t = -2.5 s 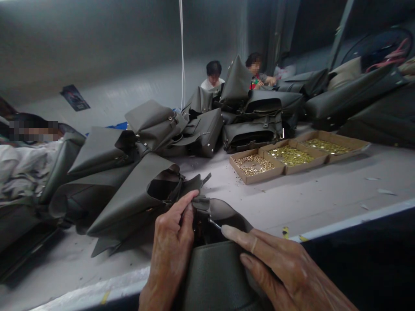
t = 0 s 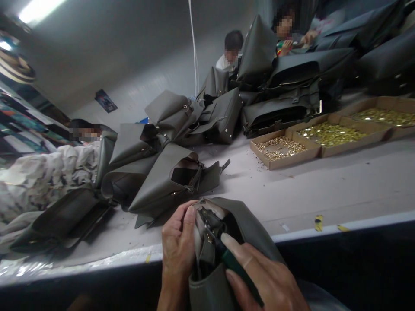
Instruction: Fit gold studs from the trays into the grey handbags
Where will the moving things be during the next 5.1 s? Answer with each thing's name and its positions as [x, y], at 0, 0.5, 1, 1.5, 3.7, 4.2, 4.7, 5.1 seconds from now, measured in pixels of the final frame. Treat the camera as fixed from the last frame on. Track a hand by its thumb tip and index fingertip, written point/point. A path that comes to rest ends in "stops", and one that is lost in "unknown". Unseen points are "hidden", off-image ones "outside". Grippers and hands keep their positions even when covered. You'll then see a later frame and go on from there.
grey handbag: [227, 255] [228, 252] [250, 252] [237, 255] [226, 233] [226, 240] [229, 242] [249, 244]
green-handled tool: [235, 263] [248, 244] [289, 192] [282, 242] [239, 229] [238, 233] [236, 232] [355, 217]
left hand: [193, 205]/[196, 203] [198, 200]/[202, 197] [209, 204]/[211, 197] [210, 194]/[220, 190] [204, 197]/[206, 189] [201, 196]/[206, 187] [199, 198]/[207, 192] [204, 176]/[207, 172]
right hand: [236, 266]/[224, 238] [262, 248]/[236, 224] [290, 192]/[277, 180] [295, 246]/[258, 225] [249, 238]/[228, 215] [253, 244]/[231, 220] [241, 239]/[226, 214] [338, 212]/[308, 184]

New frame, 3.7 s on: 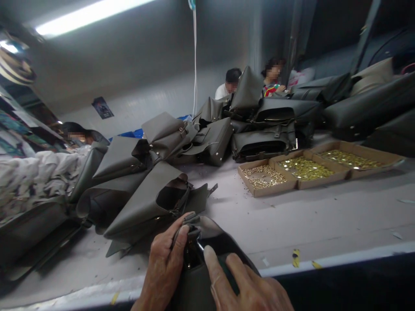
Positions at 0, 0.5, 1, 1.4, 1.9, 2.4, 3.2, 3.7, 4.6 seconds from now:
grey handbag: [204, 268] [204, 276] [206, 278] [225, 282] [269, 263] [239, 265] [221, 277] [232, 274] [234, 298]
green-handled tool: [217, 263] [214, 269] [213, 267] [300, 256] [304, 220] stops
left hand: [186, 226]/[190, 215] [183, 224]/[190, 214] [181, 226]/[190, 218] [187, 207]/[192, 200] [255, 204]/[255, 194] unknown
right hand: [226, 275]/[207, 246] [227, 283]/[210, 253] [218, 275]/[206, 245] [297, 254]/[275, 224] [290, 233]/[279, 205] [254, 218]/[234, 207] [247, 235]/[231, 212] [254, 224]/[239, 202] [259, 276]/[237, 243]

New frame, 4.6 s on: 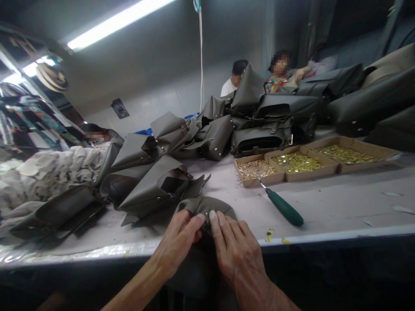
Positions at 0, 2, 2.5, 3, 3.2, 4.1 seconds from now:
grey handbag: [204, 246] hidden hidden hidden [209, 206] [203, 224]
small gold stud: hidden hidden hidden hidden [250, 161] [215, 193]
right hand: [224, 234]/[213, 214] [253, 171]/[256, 170] [252, 169]/[256, 170] [251, 169]/[255, 170] [250, 163]/[251, 165] [220, 194]/[222, 200]

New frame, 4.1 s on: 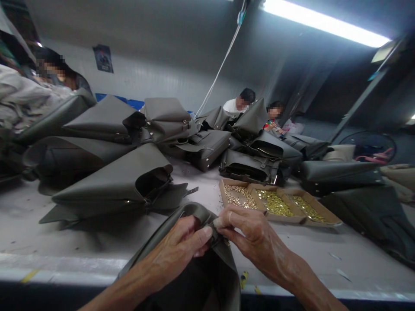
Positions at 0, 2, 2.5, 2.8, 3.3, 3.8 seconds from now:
grey handbag: [191, 268] [183, 283] [185, 277] [186, 280] [180, 292] [184, 283]
right hand: [219, 228]/[224, 239] [195, 207]/[198, 206] [196, 210]/[198, 210] [194, 209]/[200, 210] [198, 203]/[202, 208] [200, 202]/[206, 211]

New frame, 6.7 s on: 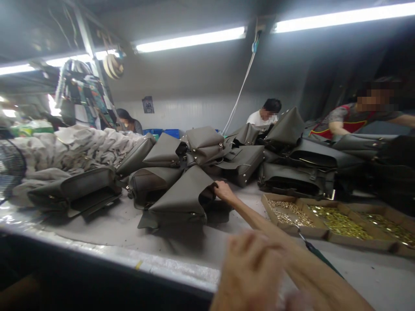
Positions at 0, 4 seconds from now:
grey handbag: [185, 200] [235, 246]
left hand: [253, 256]/[250, 241] [106, 302]/[106, 287]
right hand: [210, 187]/[212, 184] [195, 302]/[181, 283]

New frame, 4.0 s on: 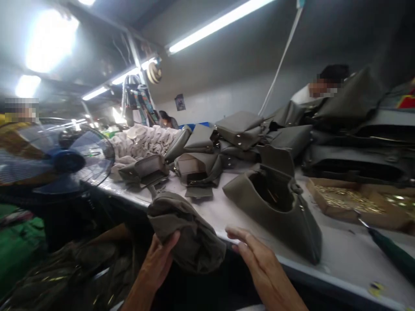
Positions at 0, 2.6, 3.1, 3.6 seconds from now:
grey zippered pouch: [186, 232] [257, 255] [236, 198] [247, 153]
left hand: [175, 233]/[173, 227] [238, 202]/[243, 199] unknown
right hand: [240, 241]/[227, 231] [303, 281]/[283, 233] [305, 206]/[273, 175] [324, 185]/[289, 155]

